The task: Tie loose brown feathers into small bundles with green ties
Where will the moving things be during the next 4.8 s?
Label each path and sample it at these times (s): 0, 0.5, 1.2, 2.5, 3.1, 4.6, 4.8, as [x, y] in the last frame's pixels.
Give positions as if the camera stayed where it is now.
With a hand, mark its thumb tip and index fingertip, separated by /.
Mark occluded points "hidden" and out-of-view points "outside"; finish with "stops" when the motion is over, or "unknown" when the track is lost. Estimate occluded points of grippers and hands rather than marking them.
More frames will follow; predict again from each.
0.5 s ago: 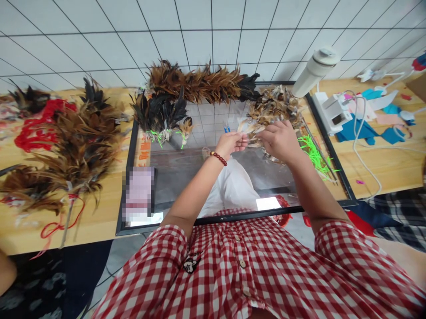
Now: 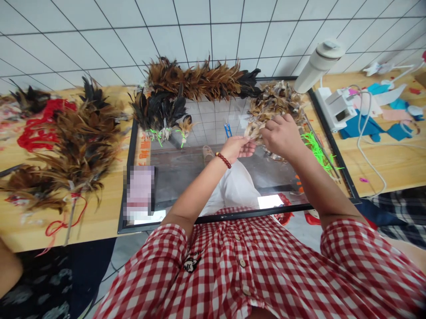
small bunch of brown feathers: [253, 131] [258, 132] [259, 132] [228, 119] [249, 128] [246, 128] [251, 132]
left hand: [251, 136]/[254, 141] [258, 140]/[259, 145] [260, 137]/[262, 143] [233, 126]/[235, 126] [246, 134]/[249, 138] [248, 135]/[248, 138] [250, 139]/[252, 142]
right hand: [263, 132]/[258, 135] [258, 137]/[257, 139] [257, 134]/[260, 138] [262, 129]/[257, 125] [259, 132]/[256, 137] [257, 140]/[253, 139] [257, 138]/[253, 140]

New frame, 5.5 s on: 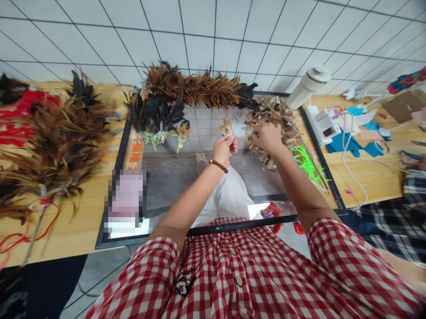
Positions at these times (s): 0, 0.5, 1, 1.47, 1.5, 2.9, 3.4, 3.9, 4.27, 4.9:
small bunch of brown feathers: [226, 128] [229, 127] [237, 129] [250, 141] [251, 141] [249, 137] [229, 123] [234, 122] [241, 130] [231, 140]
left hand: [232, 136]/[235, 137] [234, 136]/[237, 138] [240, 140]/[242, 142] [249, 150]/[249, 153] [249, 151]/[249, 154] [246, 148]/[248, 151] [233, 135]/[236, 137] [238, 137]/[239, 138] [243, 145]/[244, 148] [231, 152]/[233, 156]
right hand: [256, 134]/[254, 136] [254, 135]/[254, 135] [259, 143]/[257, 144] [250, 146]/[251, 150] [250, 145]/[252, 149] [252, 140]/[248, 142] [248, 142]/[246, 144] [254, 133]/[258, 136] [249, 142]/[252, 141] [248, 143]/[252, 142]

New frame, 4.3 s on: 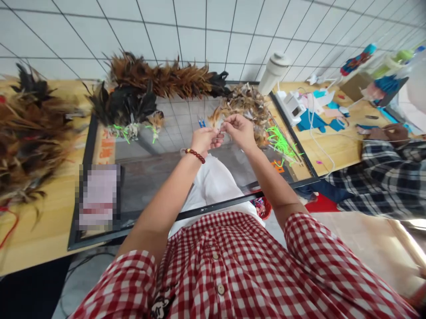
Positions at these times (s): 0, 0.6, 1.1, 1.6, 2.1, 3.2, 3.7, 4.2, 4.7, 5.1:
small bunch of brown feathers: [216, 119] [209, 130] [209, 130] [211, 134] [191, 124] [219, 137] [198, 125] [215, 132] [220, 140] [206, 129]
left hand: [221, 133]/[222, 135] [211, 142]/[213, 145] [212, 142]/[214, 145] [214, 143]/[216, 145] [198, 133]/[200, 136] [215, 145]/[217, 150] [199, 135]/[202, 138] [212, 141]/[214, 145] [217, 147]/[218, 152] [206, 140]/[210, 142]

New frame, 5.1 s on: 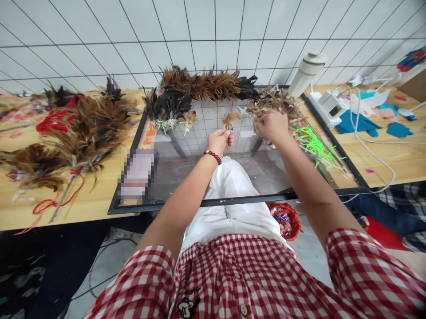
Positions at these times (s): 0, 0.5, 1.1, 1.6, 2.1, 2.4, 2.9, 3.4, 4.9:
small bunch of brown feathers: [230, 120] [222, 117] [221, 118] [231, 119] [244, 126] [246, 126] [247, 125] [214, 114] [232, 121]
left hand: [229, 132]/[232, 133] [225, 128]/[227, 130] [225, 128]/[227, 130] [235, 131]/[237, 133] [241, 135]/[241, 138] [247, 136]/[246, 140] [245, 137]/[247, 139] [222, 124]/[225, 127] [235, 133]/[236, 135]
right hand: [258, 123]/[260, 125] [263, 128]/[261, 129] [257, 132]/[260, 133] [245, 134]/[249, 135] [239, 135]/[248, 136] [241, 135]/[251, 136] [242, 135]/[247, 132] [256, 128]/[252, 127] [248, 134]/[245, 135]

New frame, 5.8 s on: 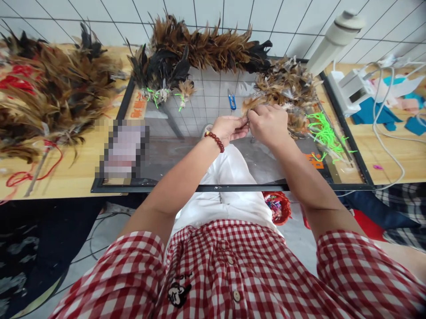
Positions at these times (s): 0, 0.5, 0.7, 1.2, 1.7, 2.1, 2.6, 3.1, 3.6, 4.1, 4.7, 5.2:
small bunch of brown feathers: [249, 109] [251, 105] [260, 106] [238, 95] [219, 90] [225, 89] [242, 100] [240, 97] [231, 93] [247, 101] [241, 96] [233, 96]
left hand: [253, 116]/[247, 120] [250, 118]/[247, 121] [255, 122]/[253, 126] [239, 109]/[241, 112] [225, 105]/[227, 106] [228, 106]/[231, 107] [240, 113]/[241, 116] [239, 113]/[241, 116] [234, 109]/[236, 112] [244, 116]/[244, 119] [245, 113]/[244, 117] [238, 110]/[239, 112]
right hand: [247, 117]/[247, 121] [247, 113]/[253, 120] [252, 115]/[253, 121] [264, 98]/[266, 101] [265, 131]/[255, 128] [265, 106]/[261, 107] [247, 108]/[248, 115] [290, 89]/[286, 94] [277, 108]/[273, 111] [253, 115]/[252, 121] [268, 105]/[264, 105] [271, 112]/[265, 110]

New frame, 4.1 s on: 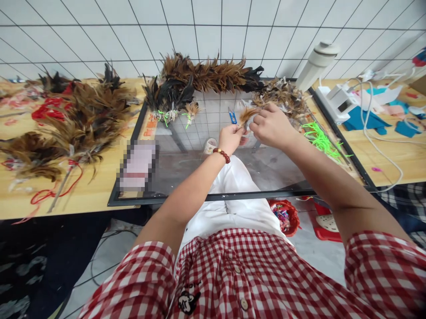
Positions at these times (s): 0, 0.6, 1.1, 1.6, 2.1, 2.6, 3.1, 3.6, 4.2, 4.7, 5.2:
small bunch of brown feathers: [246, 116] [241, 113] [234, 113] [234, 114] [247, 122] [237, 117] [240, 117] [247, 119] [262, 123] [247, 116] [237, 113]
left hand: [244, 129]/[245, 131] [245, 127]/[245, 130] [239, 125]/[240, 127] [239, 125]/[240, 127] [248, 132]/[248, 136] [241, 128]/[242, 131] [245, 128]/[243, 131] [248, 132]/[248, 135] [258, 138]/[257, 143] [249, 129]/[251, 132] [239, 127]/[242, 128]
right hand: [253, 128]/[252, 133] [266, 119]/[262, 119] [269, 125]/[263, 123] [256, 133]/[251, 134] [250, 131]/[249, 134] [244, 146]/[245, 132] [246, 141]/[240, 138] [246, 129]/[250, 131] [256, 130]/[254, 135] [271, 107]/[274, 111] [277, 135]/[272, 136]

